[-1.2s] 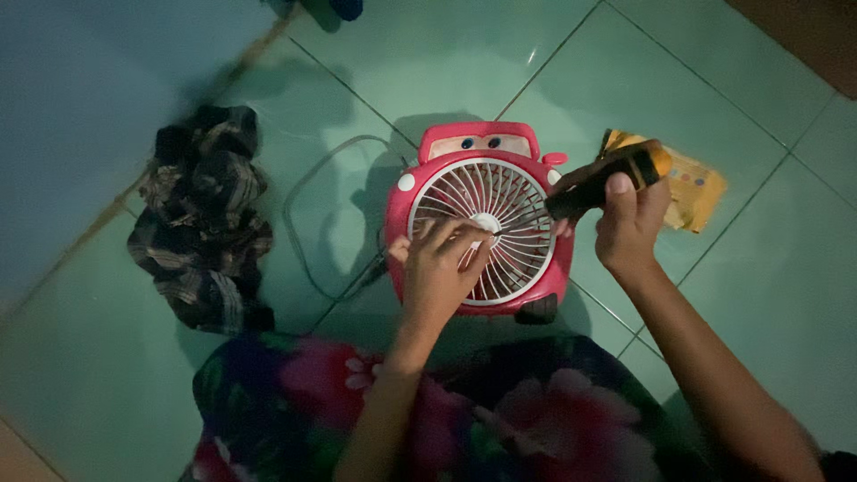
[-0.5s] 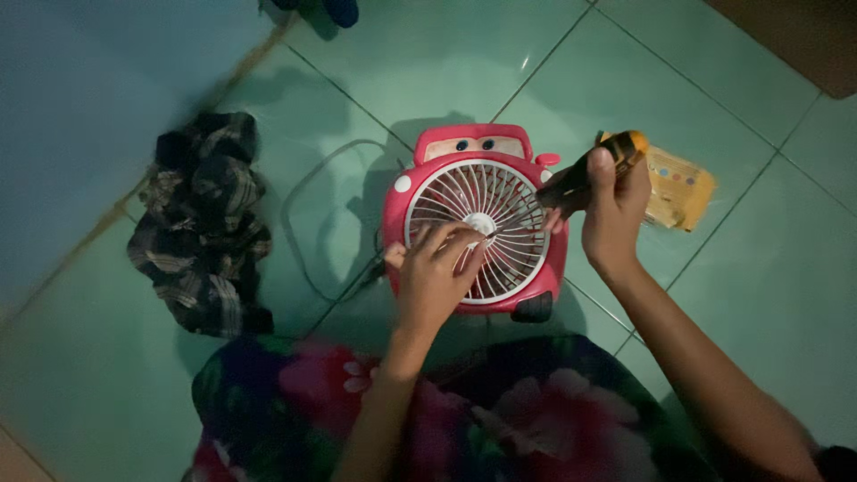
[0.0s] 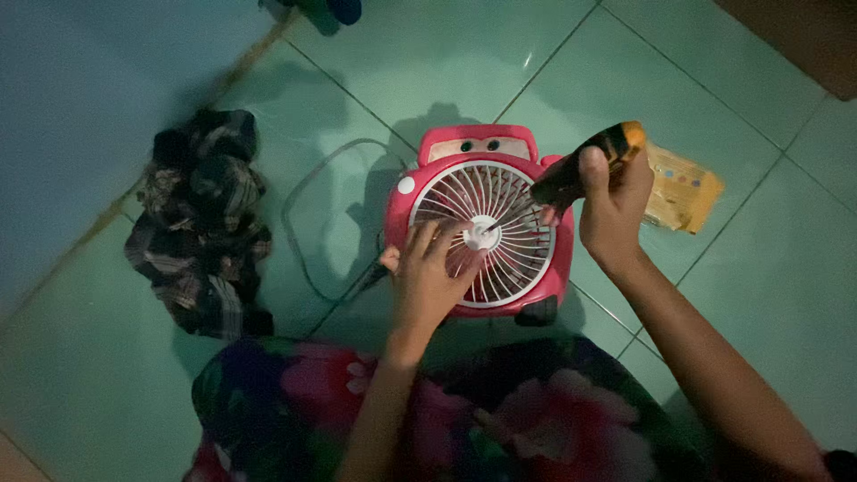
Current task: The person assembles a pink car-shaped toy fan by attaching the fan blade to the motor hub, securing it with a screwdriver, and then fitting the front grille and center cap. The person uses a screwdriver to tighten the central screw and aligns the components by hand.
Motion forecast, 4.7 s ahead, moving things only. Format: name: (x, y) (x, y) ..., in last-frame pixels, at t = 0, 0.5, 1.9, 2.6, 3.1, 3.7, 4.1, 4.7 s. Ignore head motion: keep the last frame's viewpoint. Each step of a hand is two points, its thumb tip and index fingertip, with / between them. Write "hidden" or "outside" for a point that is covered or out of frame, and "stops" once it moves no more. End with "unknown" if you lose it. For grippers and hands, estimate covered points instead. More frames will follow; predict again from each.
black and yellow screwdriver: (573, 175) (549, 178) (513, 196) (500, 187) stops
left hand: (485, 253)/(468, 220) (479, 251)/(472, 230) (481, 254)/(469, 217) (494, 213)/(467, 195) (498, 208)/(470, 195) (495, 209)/(459, 196) (502, 206)/(475, 189) (441, 217)/(397, 171)
right hand: (592, 151)/(591, 156) (547, 167)/(568, 153) (478, 212)/(517, 181) (460, 199)/(501, 176) (519, 207)/(491, 164) (469, 200)/(503, 158) (503, 214)/(478, 173) (493, 206)/(494, 163)

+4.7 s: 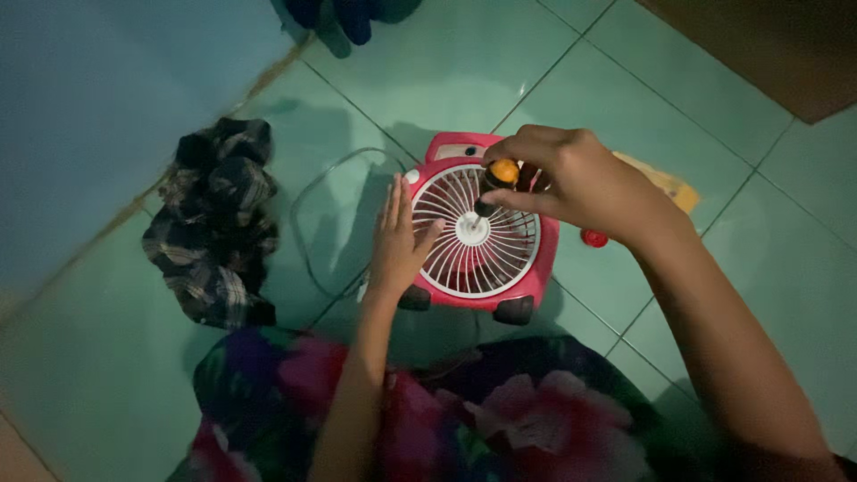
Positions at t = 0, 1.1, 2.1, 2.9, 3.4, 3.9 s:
black and yellow screwdriver: (495, 186) (494, 181) (516, 173) (498, 189) (504, 188) (507, 188)
right hand: (491, 202)/(493, 163) (491, 203)/(504, 166) (504, 185)/(538, 152) (485, 194)/(512, 154) (508, 201)/(492, 162) (504, 187)/(509, 163)

